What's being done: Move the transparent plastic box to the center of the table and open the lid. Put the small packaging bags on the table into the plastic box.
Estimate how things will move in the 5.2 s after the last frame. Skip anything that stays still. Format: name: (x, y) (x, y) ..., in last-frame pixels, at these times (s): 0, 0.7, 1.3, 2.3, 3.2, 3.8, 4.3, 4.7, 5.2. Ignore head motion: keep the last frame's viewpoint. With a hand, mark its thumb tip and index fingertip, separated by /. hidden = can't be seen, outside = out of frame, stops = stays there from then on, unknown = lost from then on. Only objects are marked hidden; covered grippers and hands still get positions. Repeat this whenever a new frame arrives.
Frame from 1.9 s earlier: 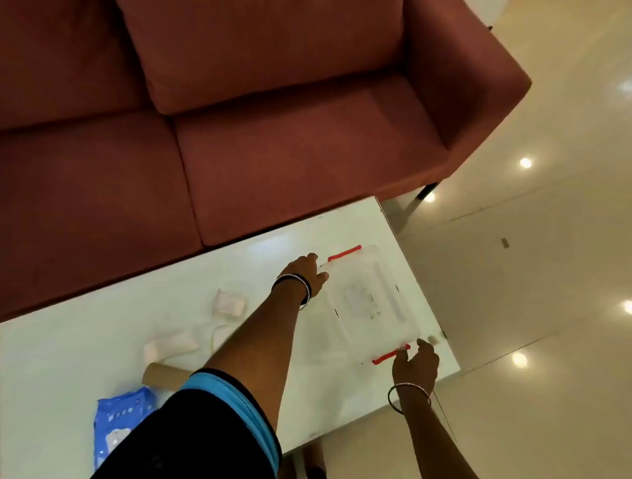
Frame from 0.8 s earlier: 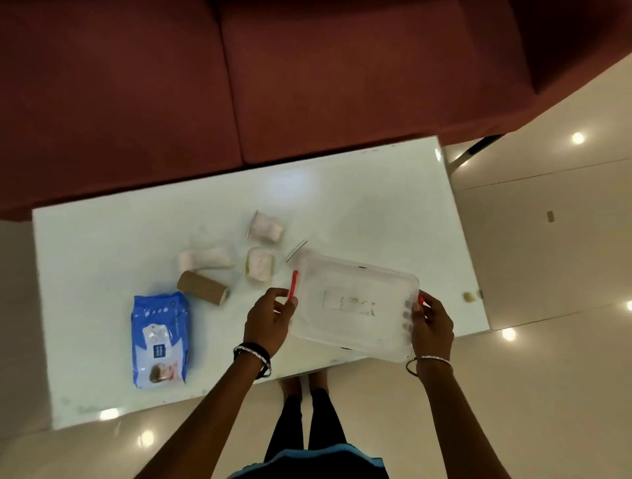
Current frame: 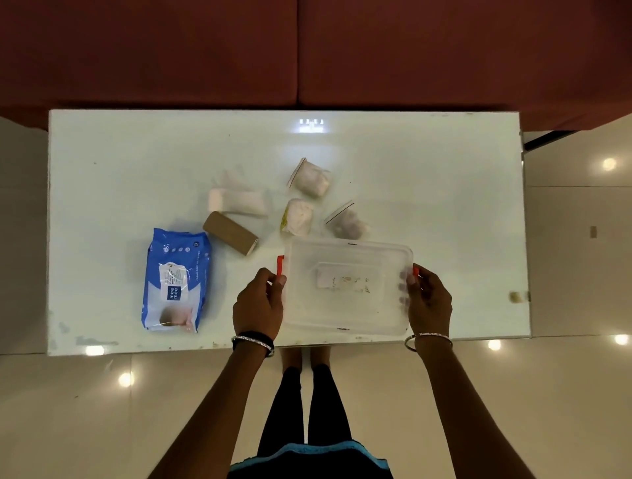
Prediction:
clear plastic box with red latches: (345, 284) (345, 290) (326, 289) (339, 291) (342, 291) (343, 291) (337, 286) stops
clear plastic lid: (348, 285) (347, 291) (342, 289) (370, 299) (456, 256) (451, 250) stops
small zip bag with white contents: (347, 222) (347, 222) (347, 222) (347, 222) (347, 222) (347, 222) (347, 222) (344, 220) (348, 242)
white packet with yellow label: (297, 217) (297, 217) (297, 217) (297, 217) (297, 217) (297, 217) (297, 217) (301, 213) (265, 237)
left hand: (281, 275)/(274, 281) (279, 288)/(289, 289) (277, 287)/(287, 289) (278, 288)/(288, 289) (278, 289)/(289, 292) (274, 288)/(284, 291) (282, 215)/(277, 211) (311, 221)/(288, 214) (274, 238)/(263, 232)
right hand: (411, 275)/(413, 267) (419, 275)/(410, 292) (334, 275)/(338, 261) (309, 335)/(321, 273) (461, 319)/(469, 317) (459, 322)/(443, 312) (386, 216)/(383, 207) (340, 231)/(357, 215) (334, 245)/(346, 242)

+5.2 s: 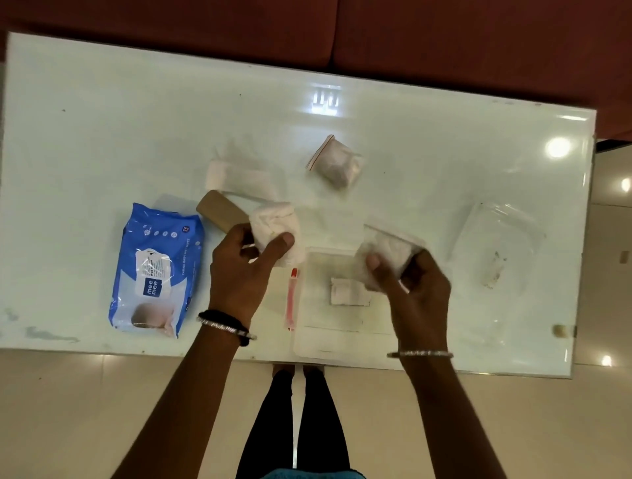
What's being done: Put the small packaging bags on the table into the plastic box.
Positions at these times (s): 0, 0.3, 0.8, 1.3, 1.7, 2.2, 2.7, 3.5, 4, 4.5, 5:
small zip bag with white contents: (388, 254) (332, 291) (329, 279) (320, 278) stops
small zip bag with white contents: (336, 163) (336, 163) (336, 163) (336, 163) (336, 163) (336, 163) (330, 161) (344, 320) (325, 307) (398, 307) (369, 287)
white packet with yellow label: (276, 233) (264, 273) (303, 306) (374, 300) (362, 278) (375, 281) (375, 281) (375, 281) (375, 281) (375, 281) (350, 276)
left hand: (288, 236)/(273, 225) (279, 277)/(263, 262) (318, 316)/(291, 287) (330, 322)/(318, 295) (290, 289)/(292, 278) (277, 226)/(280, 219) (273, 226)/(275, 219) (288, 297)/(283, 289) (298, 308)/(282, 289) (337, 303)/(338, 283) (336, 305)/(335, 278)
right hand: (371, 256)/(384, 252) (325, 295)/(339, 291) (339, 272)/(349, 280) (358, 295)/(372, 290) (346, 274)/(373, 276) (372, 169)/(376, 176) (323, 168)/(343, 156) (335, 323)/(352, 313) (321, 307)/(337, 301) (392, 299)/(394, 296) (373, 280)/(369, 280)

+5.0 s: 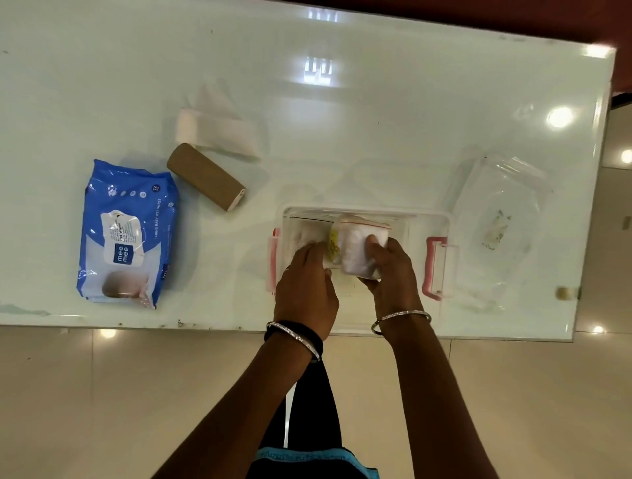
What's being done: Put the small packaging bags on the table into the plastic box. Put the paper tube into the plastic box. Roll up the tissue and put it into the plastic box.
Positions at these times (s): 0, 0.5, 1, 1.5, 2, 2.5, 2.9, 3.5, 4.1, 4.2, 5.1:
small zip bag with white contents: (362, 247) (386, 246) (386, 240) stops
brown cardboard tube: (206, 177) (206, 177) (206, 177) (206, 177) (218, 177) (271, 183) (354, 282) (323, 283) stops
white tissue strip: (216, 129) (216, 129) (216, 129) (216, 129) (216, 129) (216, 129) (216, 129) (216, 129) (216, 129) (216, 129) (237, 169)
left hand: (326, 267)/(324, 239) (342, 273)/(359, 232) (342, 258)/(350, 232) (186, 200)/(184, 193) (218, 158)/(198, 177) (247, 181)/(257, 182) (282, 266)/(263, 242) (272, 282)/(264, 264) (164, 138)/(163, 135) (172, 126)/(163, 126) (222, 158)/(202, 143)
right hand: (367, 239)/(362, 239) (397, 247)/(395, 239) (400, 237)/(405, 231) (277, 153)/(276, 152) (236, 126)/(234, 128) (282, 184)/(294, 169) (371, 279)/(370, 268) (345, 275)/(356, 281) (233, 142)/(242, 151) (226, 140)/(231, 146) (204, 157)/(225, 145)

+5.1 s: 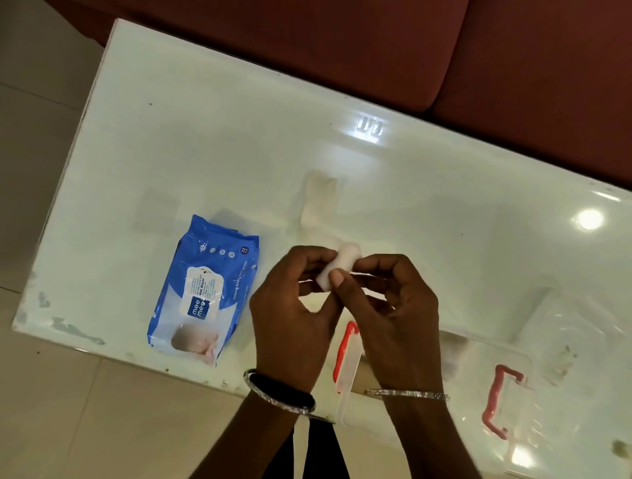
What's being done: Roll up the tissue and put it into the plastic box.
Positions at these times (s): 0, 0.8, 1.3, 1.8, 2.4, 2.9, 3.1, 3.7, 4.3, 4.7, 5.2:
white tissue strip: (338, 265) (483, 443) hidden hidden hidden hidden hidden hidden hidden hidden hidden

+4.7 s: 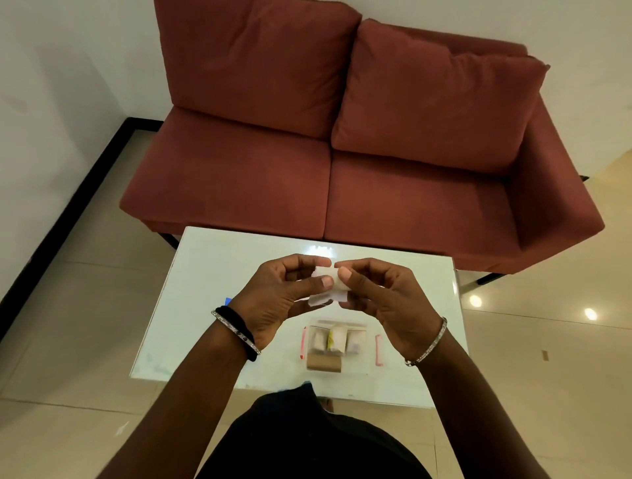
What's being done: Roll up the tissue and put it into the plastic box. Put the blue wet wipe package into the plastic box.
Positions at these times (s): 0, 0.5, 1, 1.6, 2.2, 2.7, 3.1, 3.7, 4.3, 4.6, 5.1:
white tissue strip: (330, 282) (340, 299) (356, 336) (367, 366) (352, 360) (347, 357) hidden hidden hidden hidden hidden
blue wet wipe package: (228, 302) (228, 302) (228, 302) (228, 302) (228, 302) (228, 302) (228, 302) (172, 299) (232, 288) (308, 304) (341, 315)
left hand: (328, 278)/(329, 263) (336, 297)/(337, 292) (350, 340)/(356, 325) (322, 366)/(326, 356) (308, 363)/(307, 353) (291, 358)/(295, 352) (235, 365)/(231, 365) (222, 357)/(223, 361) (239, 343)/(241, 344) (298, 330)/(296, 332) (320, 330)/(313, 325)
right hand: (347, 272)/(336, 270) (359, 293)/(346, 283) (365, 340)/(360, 323) (364, 369)/(369, 367) (348, 360)/(353, 363) (345, 359)/(355, 361) (277, 326)/(281, 327) (246, 303)/(251, 307) (304, 317)/(303, 322) (363, 343)/(365, 341) (374, 350)/(373, 349)

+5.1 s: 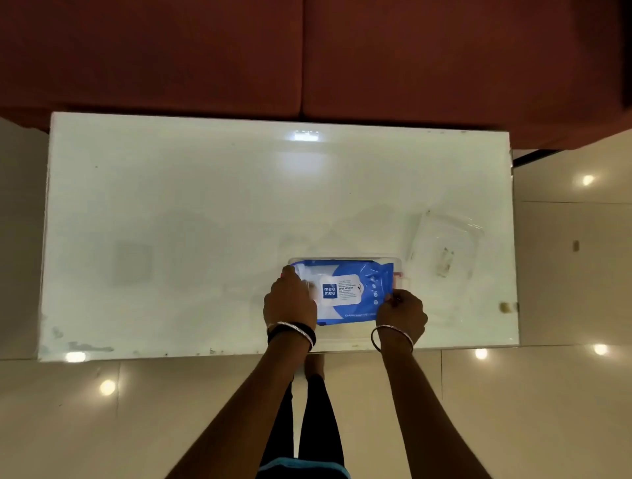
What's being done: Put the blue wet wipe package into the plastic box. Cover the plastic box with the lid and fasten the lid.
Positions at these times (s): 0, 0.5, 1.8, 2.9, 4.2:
clear plastic lid: (444, 261) (444, 261) (452, 245) (346, 296) (348, 301)
left hand: (306, 282)/(294, 273) (335, 289)/(332, 278) (422, 204)/(418, 194) (291, 296)/(278, 262) (292, 299)/(273, 298)
right hand: (392, 298)/(390, 294) (395, 298)/(396, 294) (475, 301)/(477, 301) (403, 300)/(416, 282) (399, 302)/(389, 293)

